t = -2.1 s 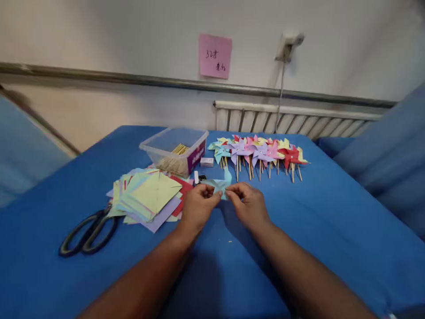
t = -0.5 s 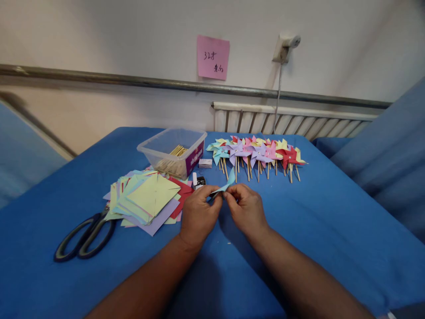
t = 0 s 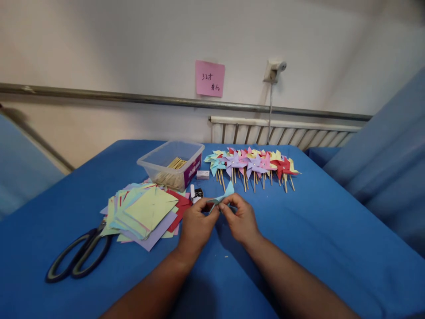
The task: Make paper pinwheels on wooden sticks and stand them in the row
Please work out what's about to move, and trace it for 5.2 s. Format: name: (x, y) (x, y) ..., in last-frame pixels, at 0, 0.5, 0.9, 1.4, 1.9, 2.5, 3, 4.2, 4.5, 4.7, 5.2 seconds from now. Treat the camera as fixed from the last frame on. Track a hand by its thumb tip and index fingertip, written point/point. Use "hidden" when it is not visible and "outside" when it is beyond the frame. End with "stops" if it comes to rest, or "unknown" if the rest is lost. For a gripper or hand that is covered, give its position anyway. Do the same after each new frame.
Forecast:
light blue paper pinwheel: (222, 197) (222, 197) (221, 201) (222, 203) (221, 204) (225, 200) (221, 195) (213, 205) (213, 206) (215, 206) (221, 208)
left hand: (218, 206)/(220, 204) (217, 205)/(217, 206) (218, 206)/(218, 205) (218, 209)/(220, 205) (218, 208)/(218, 208) (218, 205)/(216, 200) (223, 208)/(222, 199) (218, 204)/(216, 212) stops
right hand: (222, 204)/(222, 209) (222, 205)/(221, 208) (220, 205)/(227, 187) (219, 208)/(220, 203) (219, 206)/(218, 203) (223, 201)/(223, 197) (227, 202)/(224, 199) (222, 208)/(221, 213) (222, 209)/(220, 212) (224, 207)/(223, 210) (235, 195)/(234, 196)

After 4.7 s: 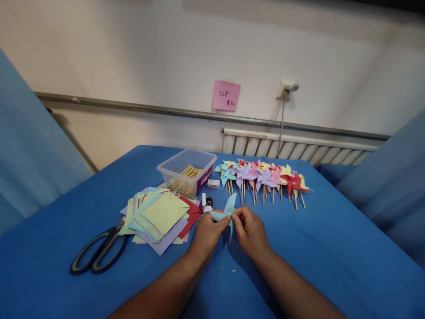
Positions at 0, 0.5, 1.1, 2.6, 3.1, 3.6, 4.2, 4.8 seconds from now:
light blue paper pinwheel: (226, 215) (232, 217) (237, 222) hidden hidden hidden (234, 215) (233, 213)
wooden stick: hidden hidden hidden hidden hidden (199, 152) (251, 230) (248, 233)
right hand: (236, 217)/(234, 219) (247, 206)/(245, 207) (248, 202)/(249, 206) unknown

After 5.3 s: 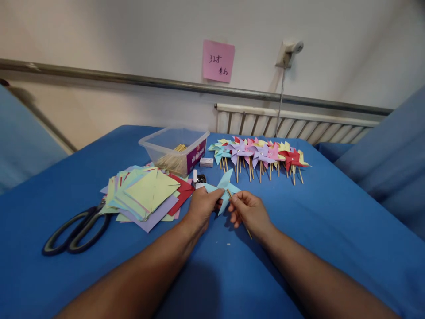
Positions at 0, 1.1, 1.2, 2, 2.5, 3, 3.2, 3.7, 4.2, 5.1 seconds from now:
wooden stick: (240, 214) (235, 208) (235, 208) (235, 203) (235, 202) stops

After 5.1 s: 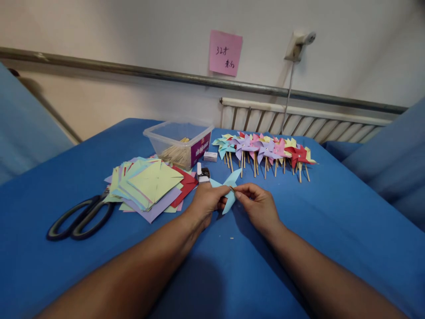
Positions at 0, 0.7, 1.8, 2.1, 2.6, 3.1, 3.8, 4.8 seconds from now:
light blue paper pinwheel: (228, 188) (229, 187) (229, 189) (229, 189) (230, 188) (230, 188) (231, 187) (240, 183)
wooden stick: (239, 192) (240, 192) (239, 192) (239, 193) (241, 193) (242, 193) (244, 194) (246, 204)
left hand: (232, 191)/(230, 194) (232, 191)/(231, 192) (233, 192)/(229, 194) (234, 191)/(229, 194) (233, 192)/(228, 194) (233, 191)/(231, 193) (234, 188)/(230, 191) (232, 181)/(228, 172)
right hand: (236, 193)/(233, 192) (236, 191)/(233, 192) (236, 193)/(235, 193) (236, 193)/(235, 193) (237, 194)/(235, 194) (238, 193)/(235, 194) (239, 194)/(235, 194) (241, 186)/(242, 184)

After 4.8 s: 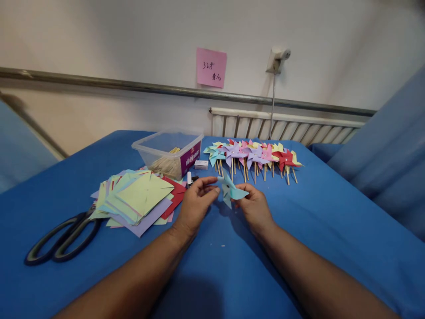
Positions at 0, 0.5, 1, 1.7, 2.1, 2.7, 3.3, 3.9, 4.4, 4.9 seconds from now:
light blue paper pinwheel: (230, 191) (225, 190) (223, 192) (222, 193) (221, 193) (216, 189) (214, 185) (217, 182) (214, 186) (212, 188)
wooden stick: (236, 211) (237, 218) (234, 220) (218, 227) (219, 227) (219, 223) (221, 218) (220, 213) (218, 216) (218, 220)
left hand: (221, 189)/(218, 180) (225, 191)/(219, 188) (222, 189)/(219, 188) (223, 191)/(223, 190) (223, 193)/(222, 192) (218, 187)/(213, 190) (210, 183)/(206, 187) (217, 187)/(212, 193) (216, 187)/(215, 190) (215, 187)/(214, 189)
right hand: (230, 193)/(232, 192) (225, 198)/(226, 195) (223, 199)/(223, 197) (215, 208)/(218, 210) (220, 199)/(224, 203) (212, 216)/(218, 212) (215, 210)/(221, 207) (215, 207)/(220, 207) (213, 211)/(218, 210) (212, 214)/(217, 214)

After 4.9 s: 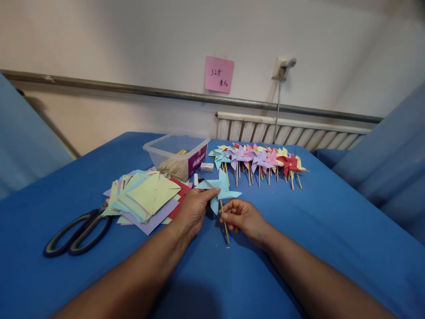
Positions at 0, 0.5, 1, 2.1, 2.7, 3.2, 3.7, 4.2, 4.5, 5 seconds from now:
light blue paper pinwheel: (220, 190) (219, 189) (218, 184) (221, 180) (220, 180) (220, 180) (217, 185) (223, 192) stops
wooden stick: (224, 221) (224, 220) (225, 213) (225, 209) (226, 209) (224, 211) (222, 216) (225, 229) (227, 227) (230, 226)
left hand: (223, 189)/(221, 191) (220, 187)/(218, 194) (217, 182)/(215, 190) (221, 187)/(218, 190) (217, 182)/(217, 187) (210, 179)/(212, 182) (217, 183)/(215, 191) (226, 191)/(226, 199) (225, 191)/(224, 195) (225, 191)/(223, 192)
right hand: (219, 214)/(223, 215) (219, 214)/(222, 215) (220, 210)/(225, 213) (222, 206)/(226, 210) (221, 207)/(226, 210) (219, 208)/(224, 212) (217, 212)/(222, 215) (224, 201)/(228, 207) (225, 202)/(231, 203) (226, 201)/(232, 201)

